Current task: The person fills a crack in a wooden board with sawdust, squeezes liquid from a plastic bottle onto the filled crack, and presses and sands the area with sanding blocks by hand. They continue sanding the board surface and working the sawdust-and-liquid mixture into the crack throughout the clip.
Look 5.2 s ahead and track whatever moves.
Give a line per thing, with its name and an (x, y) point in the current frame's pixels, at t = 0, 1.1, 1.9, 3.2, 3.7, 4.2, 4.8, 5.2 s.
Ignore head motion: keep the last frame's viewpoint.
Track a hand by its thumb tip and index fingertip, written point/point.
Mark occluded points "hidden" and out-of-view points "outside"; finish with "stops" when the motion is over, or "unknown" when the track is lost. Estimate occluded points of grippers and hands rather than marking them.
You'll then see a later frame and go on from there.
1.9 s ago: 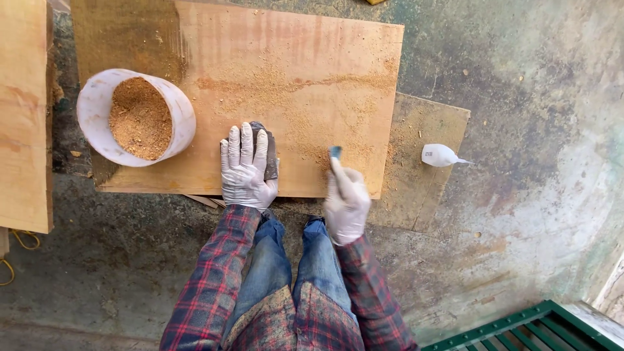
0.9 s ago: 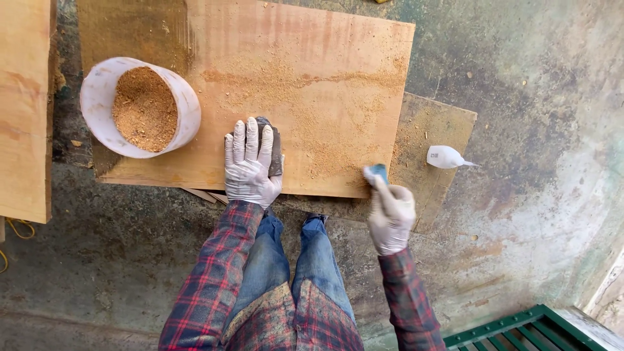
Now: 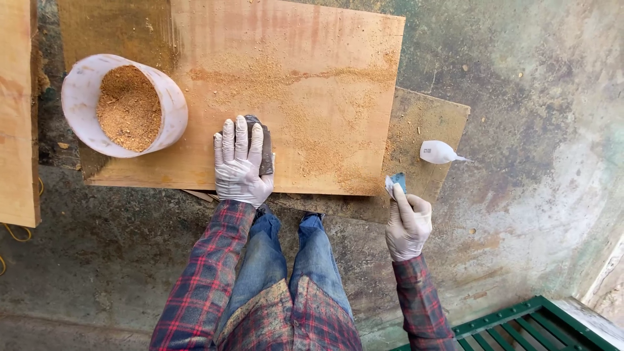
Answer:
small folded blue-grey sandpaper: (395, 184) (290, 124) (304, 93) stops
white plastic glue bottle: (439, 152) (439, 152) (428, 159) (393, 145) (402, 144) (404, 143) (424, 145) (433, 147)
right hand: (390, 199)/(395, 185) (297, 151)/(290, 121) (413, 156)/(430, 146) (407, 149)/(397, 128) (414, 147)/(405, 128) (414, 148)/(406, 127) (434, 149)/(427, 129) (443, 149)/(436, 130)

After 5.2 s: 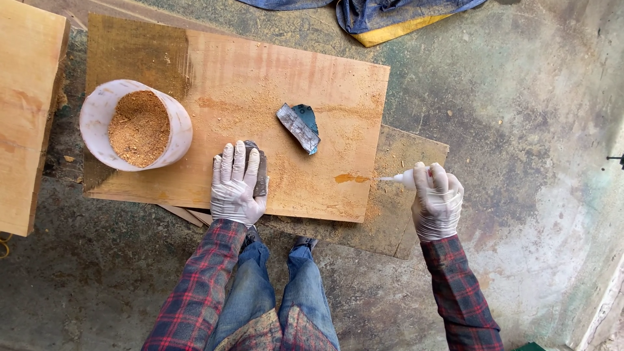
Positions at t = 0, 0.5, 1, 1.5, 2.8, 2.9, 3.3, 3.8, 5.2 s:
white plastic glue bottle: (414, 178) (378, 201) (370, 203) (379, 201) (395, 210) (398, 211) (405, 213) stops
right hand: (425, 181)/(417, 164) (392, 203)/(380, 187) (384, 207)/(371, 188) (391, 205)/(379, 187) (406, 217)/(395, 197) (410, 218)/(400, 198) (416, 219)/(407, 200) (421, 219)/(410, 199) (414, 219)/(404, 201)

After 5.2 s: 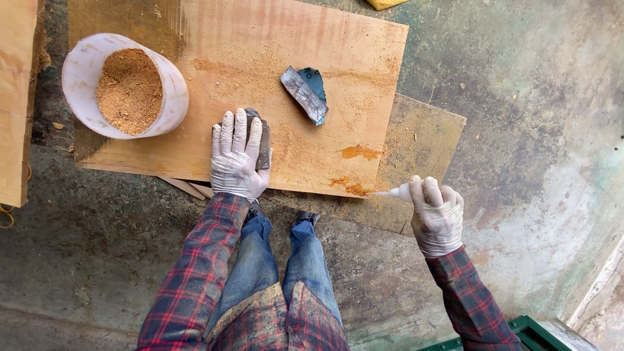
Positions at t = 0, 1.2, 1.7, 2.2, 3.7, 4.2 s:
large folded grey-blue sandpaper pad: (255, 140) (254, 141) (254, 141) (257, 141) (165, 201) (124, 166)
white plastic glue bottle: (412, 192) (383, 176) (391, 179) (419, 191) (419, 154) (419, 154)
white plastic tub of sawdust: (125, 86) (125, 86) (125, 86) (125, 86) (125, 86) (167, 110)
left hand: (269, 150)/(256, 118) (268, 150)/(254, 118) (269, 151)/(255, 118) (270, 151)/(258, 119) (138, 198)/(156, 193) (138, 159)/(120, 141)
right hand: (422, 198)/(414, 178) (397, 182)/(384, 162) (405, 185)/(393, 163) (426, 198)/(419, 178) (278, 131)/(289, 107) (158, 105)/(163, 106)

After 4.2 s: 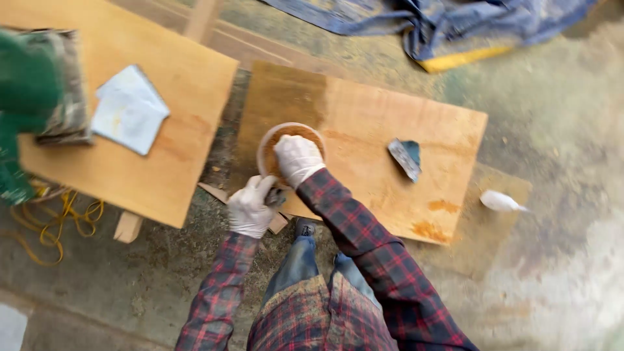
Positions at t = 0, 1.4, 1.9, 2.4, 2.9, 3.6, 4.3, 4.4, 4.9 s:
small folded blue-grey sandpaper: (406, 158) (406, 158) (406, 158) (457, 187) (441, 200) (447, 203) (439, 189) (442, 190) (451, 198)
large folded grey-blue sandpaper pad: (273, 197) (335, 220) (350, 202) (346, 211) (351, 222) (360, 203) stops
white plastic tub of sawdust: (291, 154) (337, 155) stops
left hand: (281, 192)/(274, 178) (343, 226)/(339, 207) (347, 209)/(356, 186) (349, 212)/(348, 191) (342, 224)/(351, 211) (351, 214)/(363, 190) stops
right hand: (286, 150)/(287, 150) (442, 217)/(438, 211) (421, 165)/(429, 149) (454, 195)/(454, 185) (441, 209)/(439, 201) (448, 214)/(445, 203) (437, 200)/(436, 191) (435, 203)/(433, 195) (452, 208)/(450, 198)

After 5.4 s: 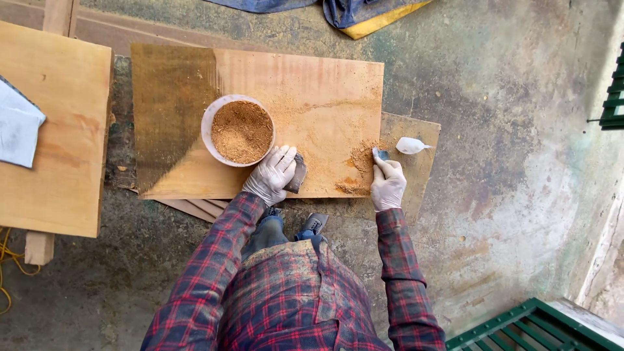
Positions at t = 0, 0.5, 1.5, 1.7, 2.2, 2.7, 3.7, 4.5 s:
large folded grey-blue sandpaper pad: (293, 173) (292, 172) (292, 174) (292, 175) (292, 173) (292, 174) (291, 174) (362, 160)
left hand: (285, 180)/(292, 162) (284, 183)/(291, 162) (283, 181)/(291, 163) (283, 181)/(291, 162) (282, 182)/(291, 163) (283, 181)/(291, 162) (281, 182)/(291, 161) (362, 169)/(371, 149)
right hand: (381, 166)/(381, 158) (374, 161)/(370, 151) (375, 172)/(374, 164) (381, 161)/(382, 154) (377, 164)/(375, 153) (378, 164)/(371, 152) (381, 164)/(381, 155) (377, 160)/(375, 152)

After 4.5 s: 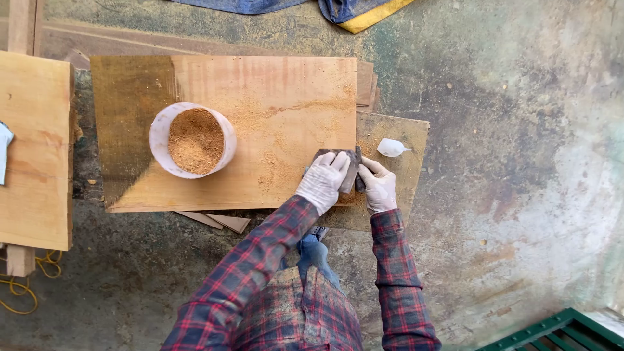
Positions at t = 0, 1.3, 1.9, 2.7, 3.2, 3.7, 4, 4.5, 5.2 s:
large folded grey-blue sandpaper pad: (336, 169) (310, 165) (329, 182) (328, 161) (338, 159) (333, 159) (330, 164) (329, 161) (335, 159)
left hand: (337, 178)/(346, 156) (294, 181)/(307, 166) (333, 192)/(340, 171) (337, 177)/(346, 161) (344, 174)/(354, 155) (341, 179)/(351, 165) (337, 178)/(348, 165) (326, 171)/(348, 157) (340, 176)/(354, 160)

